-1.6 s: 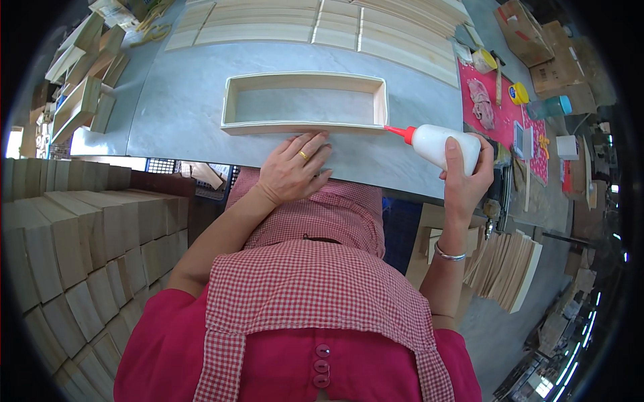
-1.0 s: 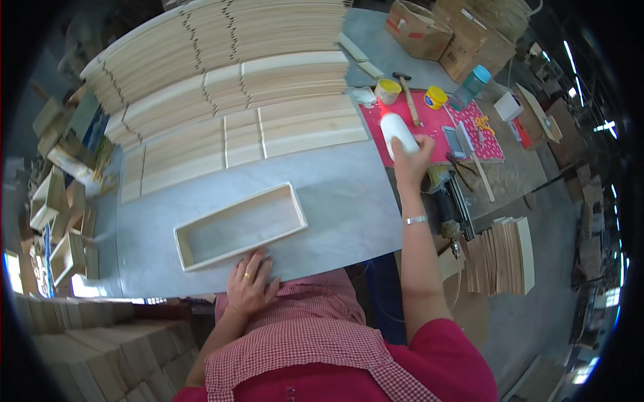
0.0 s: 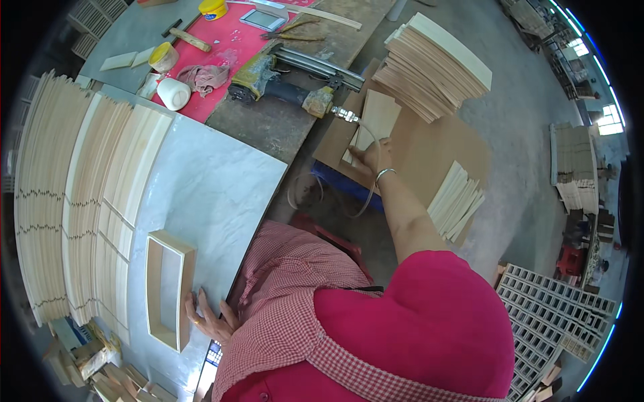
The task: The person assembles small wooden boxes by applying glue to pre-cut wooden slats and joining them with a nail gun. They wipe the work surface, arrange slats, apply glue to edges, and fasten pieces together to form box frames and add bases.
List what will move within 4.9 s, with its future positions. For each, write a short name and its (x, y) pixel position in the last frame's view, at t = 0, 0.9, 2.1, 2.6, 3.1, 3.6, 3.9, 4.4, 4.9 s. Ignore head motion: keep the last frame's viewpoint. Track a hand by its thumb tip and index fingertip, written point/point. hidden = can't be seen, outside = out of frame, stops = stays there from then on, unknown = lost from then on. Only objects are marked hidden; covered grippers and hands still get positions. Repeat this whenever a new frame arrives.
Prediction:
rectangular wooden box frame: (169, 290) (169, 290) (169, 290) (169, 290) (169, 290) (169, 290) (169, 290) (169, 290) (186, 288)
thin wooden base panel: (372, 126) (342, 82) (159, 315) (162, 304) (165, 300) (166, 294) (165, 291) (165, 291) (168, 284)
yellow pneumatic nail gun: (282, 82) (282, 82) (282, 82) (282, 82) (282, 82) (282, 82) (282, 82) (282, 82) (274, 63)
left hand: (218, 301)/(199, 291) (210, 305)/(197, 288) (186, 345)/(179, 342) (184, 344)/(179, 343) (185, 345)/(180, 344) (184, 346)/(179, 347) (184, 348)/(181, 348) (190, 352)/(180, 352) (188, 272)/(160, 267)
right hand: (349, 150)/(386, 143) (399, 140)/(391, 114) (181, 265)/(136, 260) (186, 260)/(146, 254) (188, 262)/(150, 253) (196, 237)/(195, 232) (193, 245)/(197, 240) (198, 230)/(196, 219) (291, 81)/(284, 54)

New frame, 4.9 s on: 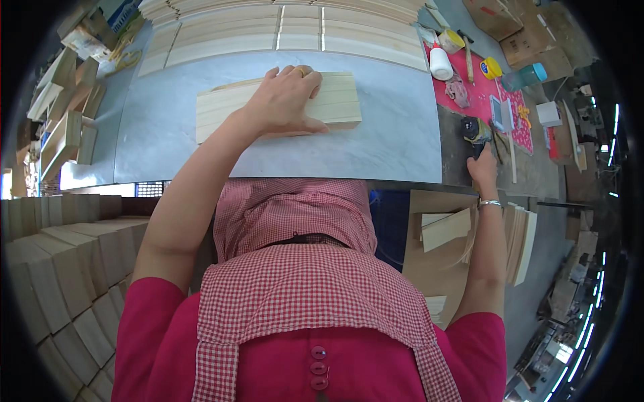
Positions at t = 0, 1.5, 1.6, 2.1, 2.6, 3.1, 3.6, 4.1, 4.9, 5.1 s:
rectangular wooden box frame: (282, 127) (283, 129) (286, 127) (322, 120) (321, 120) (323, 119) (310, 118) (308, 113) (251, 124) (261, 118)
thin wooden base panel: (279, 104) (278, 107) (282, 103) (320, 111) (320, 112) (321, 110) (312, 110) (309, 106) (254, 109) (266, 103)
yellow pneumatic nail gun: (480, 139) (416, 122) (426, 124) (423, 124) (417, 119) (419, 121) (375, 132) (345, 142) (399, 133) (430, 141)
left hand: (318, 126)/(308, 91) (309, 120)/(297, 87) (264, 126)/(253, 91) (299, 140)/(285, 111) (297, 142)/(284, 112) (298, 142)/(284, 112) (273, 160)/(263, 123) (278, 157)/(264, 120) (294, 195)/(282, 166) (226, 106)/(216, 96)
right hand: (472, 156)/(486, 143) (402, 140)/(415, 131) (408, 144)/(423, 135) (410, 148)/(422, 129) (402, 141)/(415, 133) (401, 141)/(418, 140) (362, 163)/(374, 142) (327, 174)/(341, 152) (383, 161)/(391, 142) (413, 166)/(422, 144)

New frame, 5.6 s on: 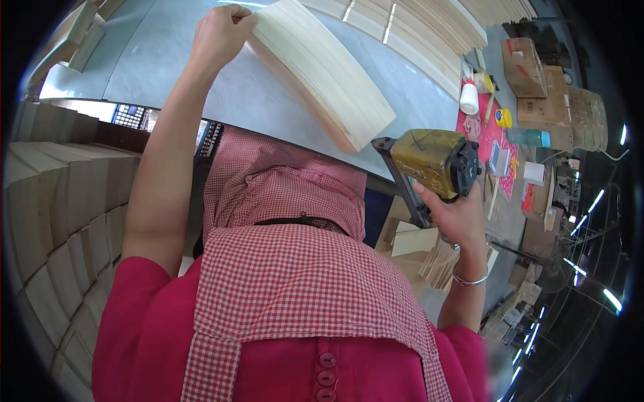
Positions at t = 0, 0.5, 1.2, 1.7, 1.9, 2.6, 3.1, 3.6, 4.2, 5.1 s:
rectangular wooden box frame: (314, 85) (315, 86) (314, 86) (314, 87) (314, 85) (336, 96) (336, 97) (340, 97) (338, 95) (346, 94)
thin wooden base panel: (324, 73) (325, 74) (324, 74) (324, 76) (324, 74) (337, 91) (337, 92) (341, 92) (338, 91) (352, 91)
yellow pneumatic nail gun: (430, 166) (426, 161) (444, 149) (440, 144) (435, 141) (471, 148) (466, 142) (438, 136) (429, 132) (377, 149)
left hand: (252, 19)/(244, 16) (250, 17)/(240, 15) (252, 17)/(242, 16) (248, 18)/(239, 18) (253, 20)/(243, 14) (368, 118)/(366, 68) (367, 122)/(368, 66) (289, 121)/(314, 60) (290, 124)/(311, 56) (302, 137)/(307, 72)
right hand: (416, 185)/(425, 173) (411, 184)/(424, 171) (429, 174)/(441, 156) (424, 169)/(440, 152) (425, 166)/(439, 148) (455, 160)/(465, 158) (450, 157)/(458, 158) (422, 160)/(434, 148) (418, 157)/(434, 140) (364, 183)/(379, 163)

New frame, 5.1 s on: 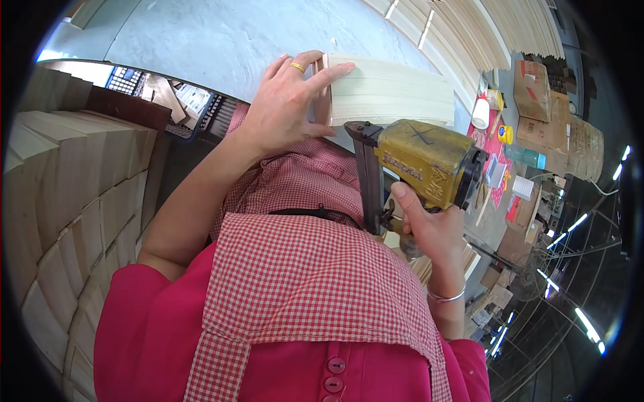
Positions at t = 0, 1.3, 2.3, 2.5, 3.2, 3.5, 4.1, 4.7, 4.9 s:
rectangular wooden box frame: (380, 94) (365, 84) (228, 36) (227, 36) (217, 35) (195, 18) (195, 5) outside outside
thin wooden base panel: (387, 92) (371, 76) (230, 44) (229, 45) (221, 43) (200, 24) (200, 10) outside outside
yellow pneumatic nail gun: (421, 166) (417, 113) (467, 170) (467, 168) (475, 184) (475, 184) (475, 184) (475, 184) hidden
left hand: (328, 129)/(350, 66) (331, 132)/(325, 41) (163, 111)/(185, 106) (177, 113)/(192, 101) (168, 118)/(182, 106) (144, 131)/(160, 110) (131, 128)/(157, 97) (165, 131)/(173, 97) (201, 130)/(193, 86)
right hand: (393, 190)/(406, 171) (399, 144)/(411, 125) (460, 181)/(475, 178) (460, 178)/(469, 178) (397, 101)/(404, 82) (268, 96)/(264, 70) (295, 70)/(295, 49) (288, 93)/(285, 56) (281, 128)/(292, 46)

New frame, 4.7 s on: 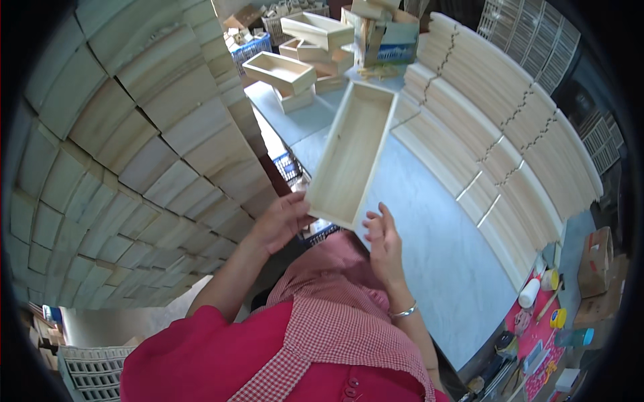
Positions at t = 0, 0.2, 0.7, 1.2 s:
rectangular wooden box frame: (352, 153) (370, 146) hidden hidden
thin wooden base panel: (354, 156) (371, 151) hidden hidden
left hand: (306, 204)/(317, 194) (322, 212)/(329, 194) (237, 113)/(251, 65) unknown
right hand: (370, 223)/(380, 206) (356, 230)/(381, 198) (317, 249)/(415, 64) (285, 199)/(323, 101)

